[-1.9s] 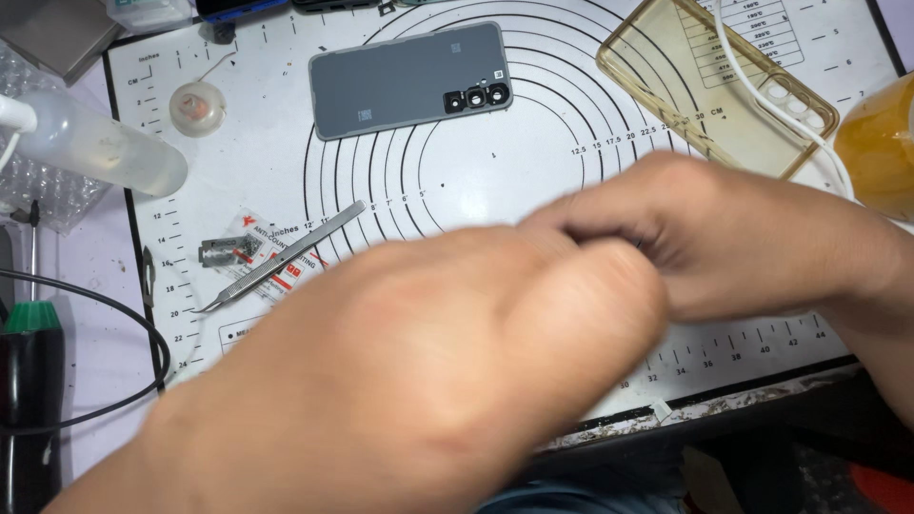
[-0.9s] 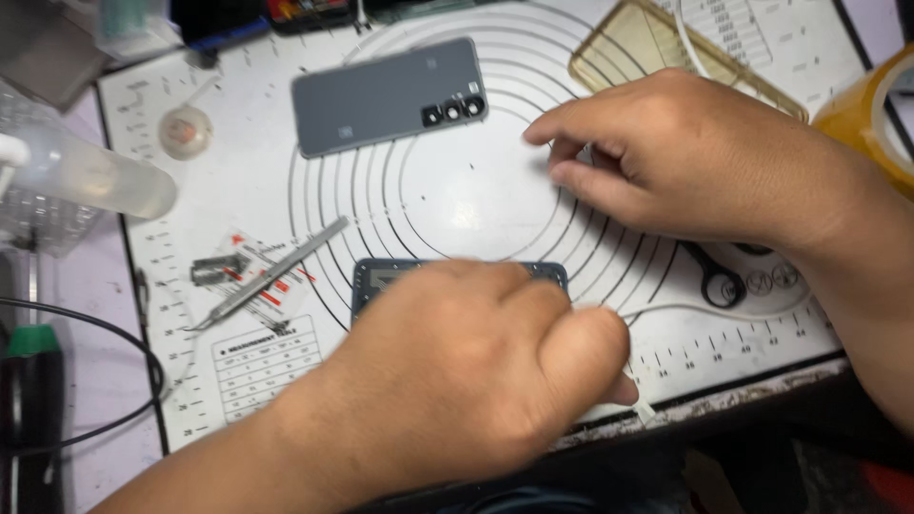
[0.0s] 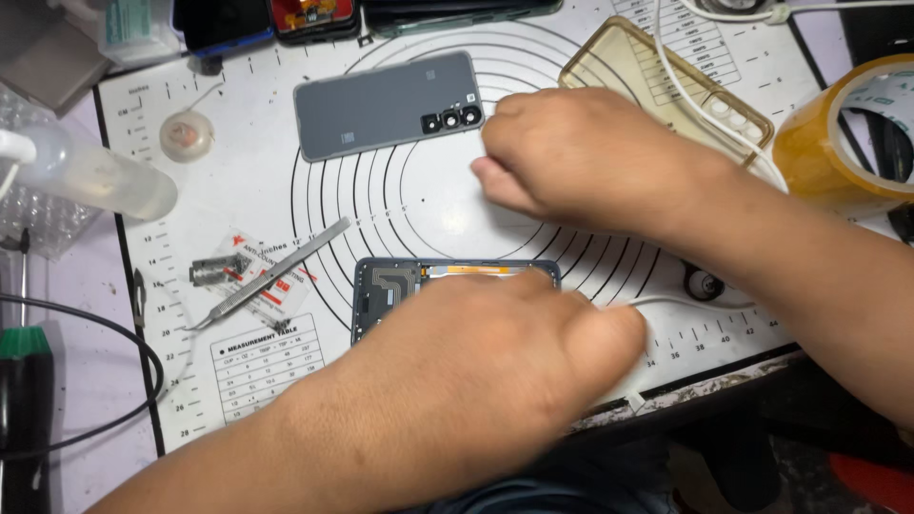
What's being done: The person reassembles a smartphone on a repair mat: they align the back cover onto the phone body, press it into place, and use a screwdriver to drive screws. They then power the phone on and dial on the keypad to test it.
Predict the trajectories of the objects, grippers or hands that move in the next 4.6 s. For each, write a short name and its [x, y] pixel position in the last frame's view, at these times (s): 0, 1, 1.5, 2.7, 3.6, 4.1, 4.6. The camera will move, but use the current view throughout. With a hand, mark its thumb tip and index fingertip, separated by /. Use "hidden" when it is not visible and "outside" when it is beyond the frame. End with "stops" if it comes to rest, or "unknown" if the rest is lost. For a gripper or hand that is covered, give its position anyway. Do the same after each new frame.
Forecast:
left hand: [587, 371]/[592, 357] [559, 337]/[604, 307] [550, 255]/[553, 233] [576, 357]/[606, 313] [565, 356]/[593, 300] [574, 298]/[576, 281] [528, 161]/[476, 115]
right hand: [483, 175]/[522, 171] [598, 309]/[578, 307] [583, 286]/[556, 259] [574, 277]/[554, 258] [490, 123]/[500, 127] [483, 126]/[497, 124] [570, 188]/[560, 184]

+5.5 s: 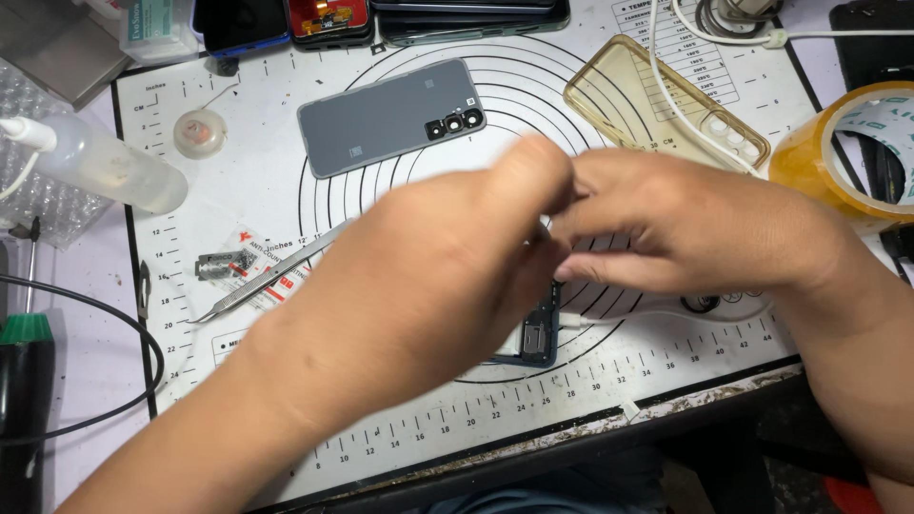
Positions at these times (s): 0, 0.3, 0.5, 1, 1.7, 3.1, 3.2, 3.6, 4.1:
silver precision screwdriver: [544, 223] hidden hidden hidden hidden [335, 113] [347, 99] [327, 68] [421, 110]
left hand: [542, 257]/[524, 214] [542, 267]/[551, 252] [563, 284]/[563, 270] [568, 301]/[551, 275] [573, 270]/[566, 253] [366, 118]/[336, 71] [379, 115]/[351, 69] [381, 71]/[333, 24] [486, 118]/[433, 67]
right hand: [568, 280]/[561, 255] [584, 291]/[571, 289] [587, 290]/[575, 280] [616, 135]/[611, 129] [596, 163]/[591, 159] [498, 134]/[493, 129] [484, 129]/[479, 122] [478, 137]/[498, 135] [526, 188]/[533, 177]

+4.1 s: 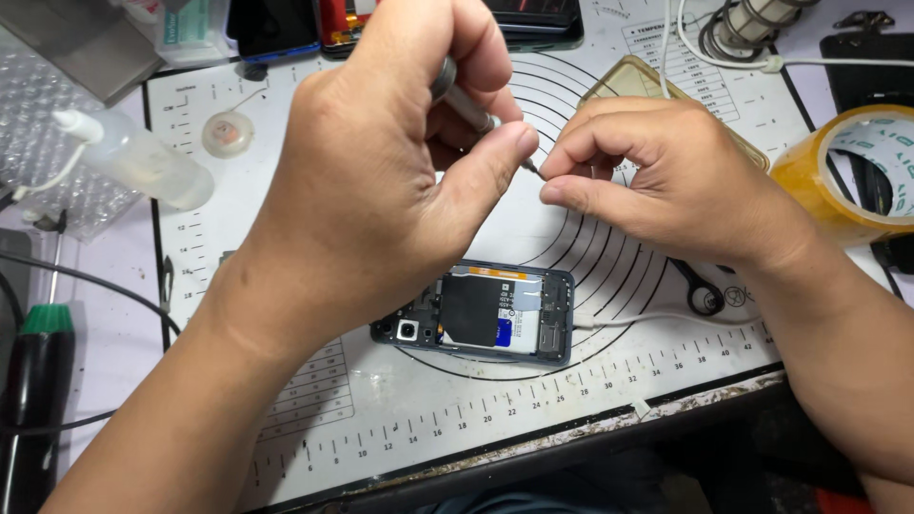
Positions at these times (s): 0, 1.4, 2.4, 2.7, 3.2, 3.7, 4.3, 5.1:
blue-gray phone back cover: [421, 125] [421, 125] [421, 125] [421, 125] [421, 125] [421, 125] [394, 126] hidden
smartphone: [474, 311] [460, 280] [457, 304] stops
silver precision screwdriver: [474, 114] hidden hidden hidden hidden hidden hidden [271, 222]
left hand: [531, 124]/[492, 75] [590, 343]/[603, 322] [609, 332]/[608, 298] [609, 372]/[631, 331] [615, 327]/[627, 308] [505, 168]/[532, 28] [269, 193]/[270, 155] [463, 101]/outside
right hand: [548, 194]/[555, 183] [612, 366]/[597, 366] [599, 268]/[586, 262] [605, 264]/[581, 244] [597, 256]/[569, 228] [594, 211]/[558, 169] [478, 145]/[398, 45] [558, 163]/outside

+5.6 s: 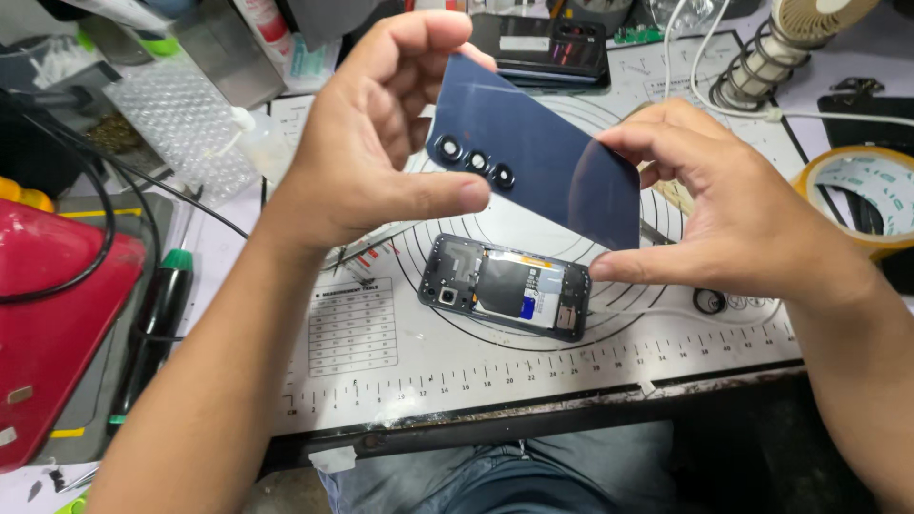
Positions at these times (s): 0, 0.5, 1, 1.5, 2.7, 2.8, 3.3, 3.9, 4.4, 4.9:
blue-gray phone back cover: [536, 157] [518, 288] [499, 300] [500, 302] [501, 289] [498, 287] [495, 282] [487, 282] [510, 303] [523, 305]
smartphone: [504, 287] [504, 287] [505, 294] [508, 291] [497, 289] [492, 284] [487, 279] [479, 276] [512, 293] [528, 296]
white charging cable: [685, 316] [685, 316] [617, 322] [619, 314] [724, 288] stops
left hand: [478, 208]/[461, 54] [451, 329]/[485, 257] [443, 328]/[470, 272] [447, 330]/[470, 280] [448, 337]/[485, 275] [449, 331]/[464, 267] [414, 321]/[436, 284] [435, 314]/[435, 270] [492, 323]/[505, 266] [535, 333]/[539, 252]
right hand: [598, 275]/[585, 150] [573, 362]/[571, 237] [612, 341]/[615, 304] [608, 338]/[612, 316] [535, 398]/[504, 311] [524, 397]/[487, 310] [544, 400]/[499, 327] [516, 402]/[459, 313] [590, 425]/[563, 336] [568, 399]/[563, 295]

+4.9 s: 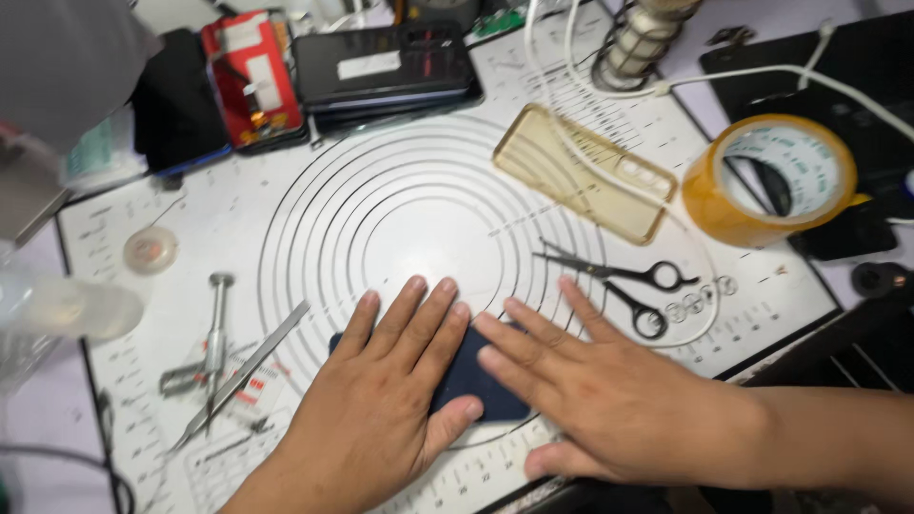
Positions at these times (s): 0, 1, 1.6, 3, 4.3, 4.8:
blue-gray phone back cover: [454, 373] [434, 371] hidden hidden hidden hidden
smartphone: [454, 376] [435, 376] [428, 262] [454, 254] [473, 224] [472, 208]
left hand: [475, 410]/[455, 311] [397, 440]/[373, 337] [325, 276]/[335, 207] [332, 215]/[341, 133] [339, 248]/[297, 212] [523, 388]/[514, 336]
right hand: [530, 475]/[494, 353] [479, 432]/[454, 313] [482, 250]/[395, 268] [492, 186]/[395, 224] [537, 149]/[413, 183] [536, 136]/[409, 177]

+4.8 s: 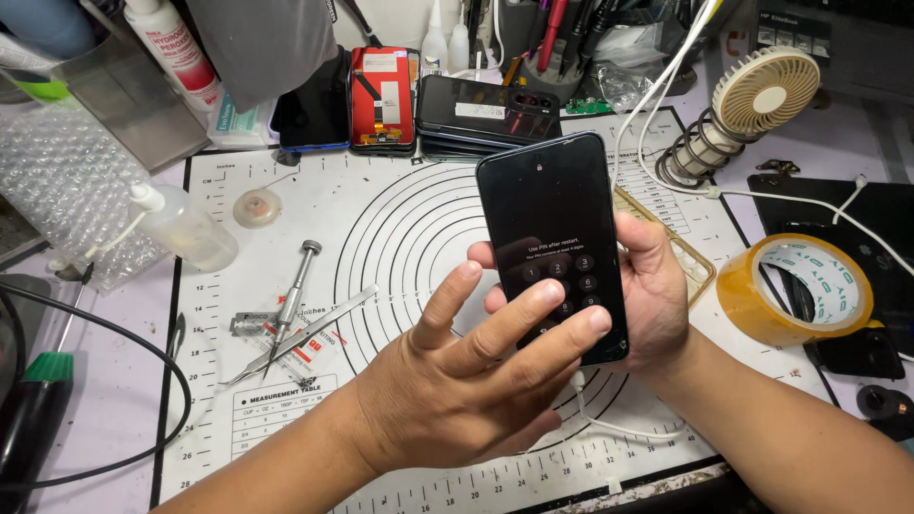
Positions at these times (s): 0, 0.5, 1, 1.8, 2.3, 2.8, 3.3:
smartphone: [553, 250] [555, 258] [551, 263] [542, 272] [539, 275] [540, 278] [431, 196]
white charging cable: [628, 431] [628, 431] [628, 431] [628, 431] [628, 431] [628, 431] [556, 379]
left hand: [563, 414]/[565, 365] [453, 263]/[398, 191] [529, 370]/[512, 282] [558, 397]/[543, 303] [568, 394]/[564, 314] [472, 252]/[440, 187] [389, 145]/[403, 110]
right hand: [621, 206]/[508, 211] [618, 208]/[508, 200] [617, 216]/[537, 220] [603, 230]/[532, 230] [600, 233]/[516, 238] [598, 242]/[505, 245] [519, 271]/[476, 277]

